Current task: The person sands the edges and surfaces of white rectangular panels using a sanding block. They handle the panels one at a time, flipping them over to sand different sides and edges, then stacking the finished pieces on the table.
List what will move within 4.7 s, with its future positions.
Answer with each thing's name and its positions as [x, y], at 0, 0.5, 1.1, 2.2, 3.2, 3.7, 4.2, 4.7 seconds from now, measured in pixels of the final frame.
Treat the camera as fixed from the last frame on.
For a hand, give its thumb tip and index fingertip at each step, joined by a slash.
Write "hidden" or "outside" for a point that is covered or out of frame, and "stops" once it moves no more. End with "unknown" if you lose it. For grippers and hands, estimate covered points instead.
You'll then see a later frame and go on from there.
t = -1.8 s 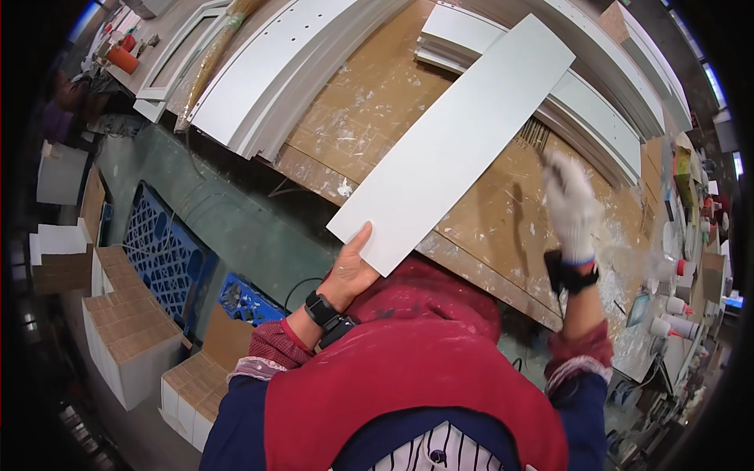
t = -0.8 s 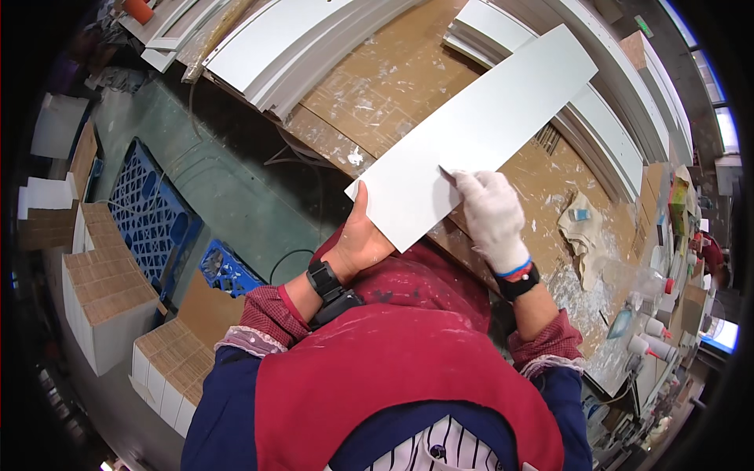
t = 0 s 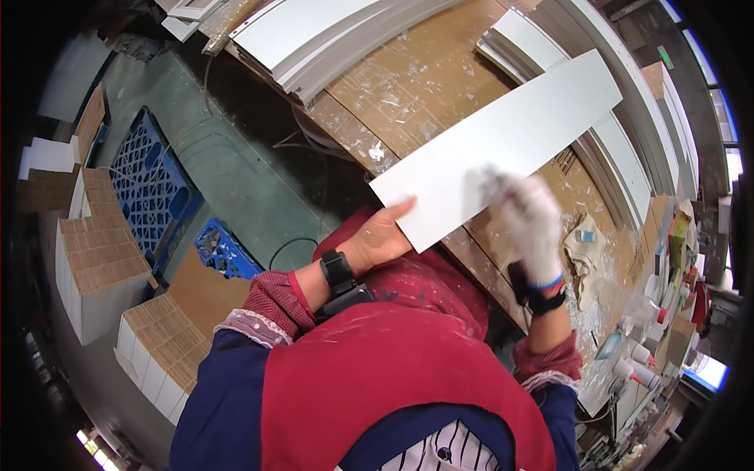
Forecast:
thin metal scraper blade: [490, 174] [494, 155] [498, 135] [570, 115] [534, 83] [512, 136] [530, 126] [559, 174]
left hand: [412, 195]/[435, 189] [411, 252]/[427, 227] [360, 196]/[373, 193] [335, 201]/[347, 199] [331, 204]/[342, 200] [330, 203]/[341, 198] [332, 199]/[346, 196] [342, 195]/[352, 188]
right hand: [504, 194]/[499, 180] [386, 219]/[377, 208] [524, 145]/[520, 143] [598, 127]/[596, 124] [568, 97]/[564, 92] [545, 142]/[545, 136] [567, 132]/[567, 131] [581, 180]/[579, 176]

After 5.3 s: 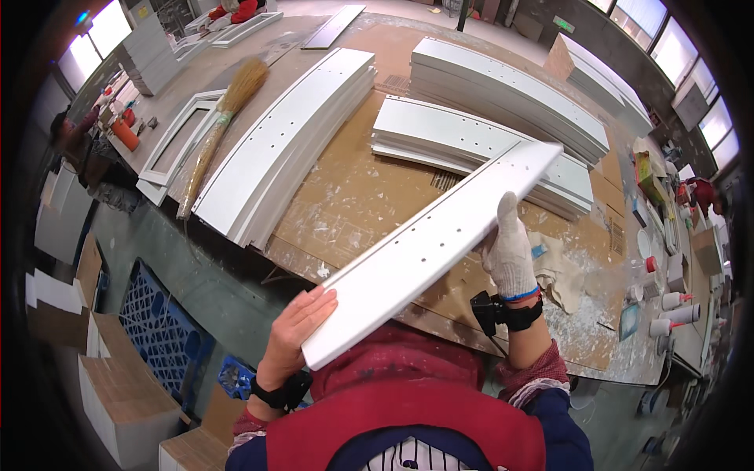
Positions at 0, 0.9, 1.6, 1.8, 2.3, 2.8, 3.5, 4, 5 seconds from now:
white drilled panel: [438, 245] [278, 134] [266, 128] [266, 135] stops
white drilled panel: [483, 140] [483, 140] [483, 140] [483, 140] [489, 148] [478, 153] [440, 227] [442, 229] [445, 222]
beige wiping cloth: [554, 271] [554, 271] [554, 271] [554, 271] [554, 271] [554, 271] [533, 260] [531, 232] [406, 249]
small blue sanding pad: [538, 250] [538, 250] [538, 250] [538, 250] [538, 250] [538, 250] [533, 235] [529, 224] hidden
left hand: [329, 324]/[334, 304] [202, 259]/[214, 240] [203, 216]/[225, 229] [197, 226]/[216, 263] [373, 132]/[351, 127] [367, 149]/[367, 155] [325, 302]/[330, 288] [333, 299]/[343, 290] [330, 299]/[342, 291]
right hand: [503, 199]/[475, 194] [363, 180]/[354, 185] [449, 210]/[439, 214] [498, 194]/[489, 196] [592, 189]/[603, 197] [578, 187]/[588, 192] [532, 235]/[549, 217] [536, 223]/[540, 205] [382, 292]/[379, 281]

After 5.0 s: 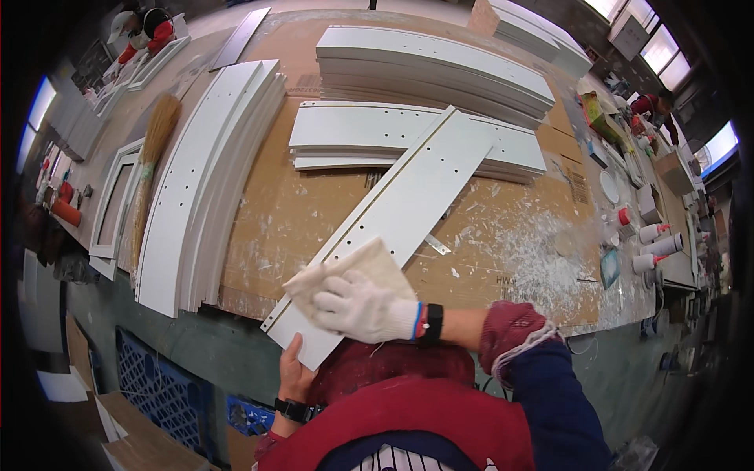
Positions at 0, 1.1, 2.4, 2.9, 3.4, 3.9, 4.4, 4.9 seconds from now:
white drilled panel: [389, 224] [385, 223] [374, 235] [367, 245] [356, 263] stops
beige wiping cloth: [351, 273] [353, 247] [464, 115] [398, 156] [334, 218] [274, 329] [266, 347] [481, 246]
left hand: [296, 334]/[306, 320] [288, 345]/[299, 331] [282, 348]/[293, 334] [288, 348]/[295, 333] [262, 347]/[302, 317] [271, 343]/[303, 319] [273, 347]/[299, 323] [268, 326]/[299, 304]
right hand: [341, 321]/[334, 312] [359, 242]/[355, 234] [461, 133]/[465, 126] [394, 192]/[388, 180] [336, 242]/[327, 220] [306, 327]/[288, 320] [296, 365]/[279, 358] [502, 258]/[493, 248]

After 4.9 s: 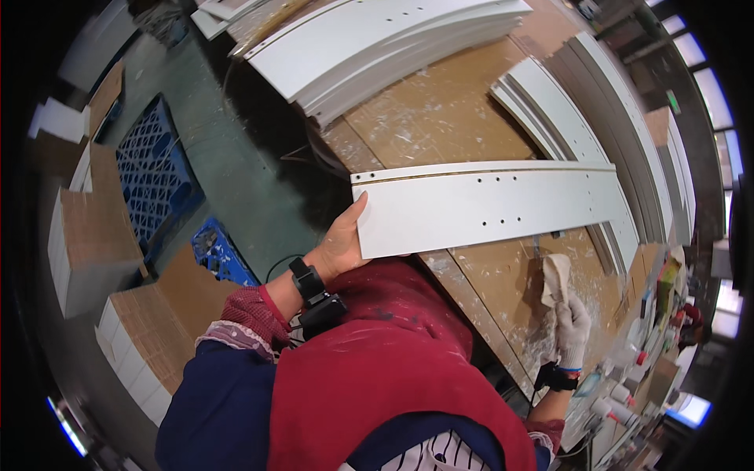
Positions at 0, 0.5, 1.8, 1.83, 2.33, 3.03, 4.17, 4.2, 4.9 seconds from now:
white drilled panel: [501, 205] [507, 207] [524, 200] [523, 199] [526, 200] [524, 200] [525, 207] [526, 207] [520, 203]
thin metal scraper blade: [536, 241] [536, 241] [536, 238] [534, 238] [525, 239] [519, 241] [551, 254] [555, 242] [427, 244]
beige wiping cloth: [556, 283] [497, 209] [574, 316] stops
left hand: [362, 188]/[402, 193] [377, 193]/[413, 199] [410, 194]/[439, 201] [411, 195]/[439, 201] [417, 198]/[444, 205] [420, 200]/[444, 206] [424, 206]/[447, 209] [424, 203]/[448, 208] [409, 185]/[443, 197]
right hand: [560, 305]/[560, 292] [481, 238]/[488, 221] [528, 247]/[539, 240] [526, 247]/[538, 240] [523, 245]/[532, 244] [517, 247]/[524, 244] [551, 274]/[556, 265] [555, 263]/[560, 253] [440, 269]/[439, 256]

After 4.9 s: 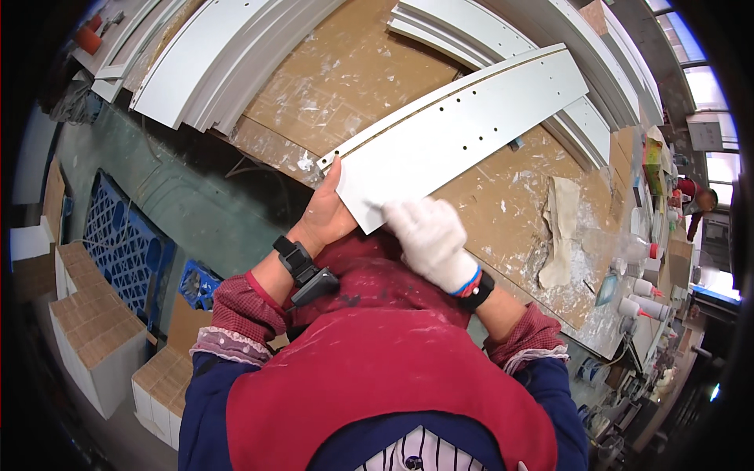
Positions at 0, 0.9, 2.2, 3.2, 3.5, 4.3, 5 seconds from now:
white drilled panel: [462, 127] [472, 108] hidden [471, 109] hidden hidden hidden
thin metal scraper blade: [373, 206] [427, 212] stops
left hand: [336, 153]/[379, 151] [322, 157]/[360, 152] unknown
right hand: [399, 226]/[392, 213] [437, 229]/[436, 222] stops

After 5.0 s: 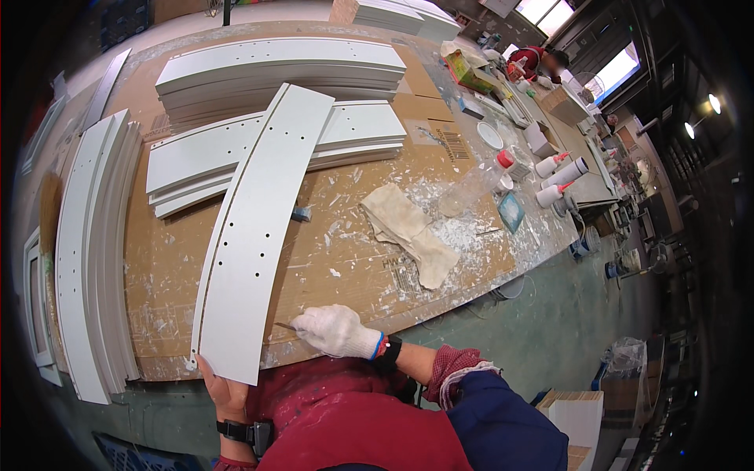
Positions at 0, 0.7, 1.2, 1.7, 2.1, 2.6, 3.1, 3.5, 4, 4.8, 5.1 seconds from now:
white drilled panel: hidden hidden [257, 222] [256, 220] [248, 245] [245, 241] [246, 238] [245, 239] [245, 245] [249, 235] [249, 234]
thin metal scraper blade: [285, 325] [286, 325] [284, 326] [288, 323] [289, 297] [230, 368] [197, 343] [171, 321] [225, 370] [281, 332] [286, 332]
right hand: [301, 333]/[300, 327] [301, 333]/[299, 326] [301, 335]/[299, 328] [303, 334]/[300, 324] [300, 305]/[293, 299] [245, 356]/[230, 357] [202, 334]/[193, 331] [190, 312]/[181, 312] [250, 360]/[228, 361] [298, 333]/[289, 328] [302, 333]/[292, 326]

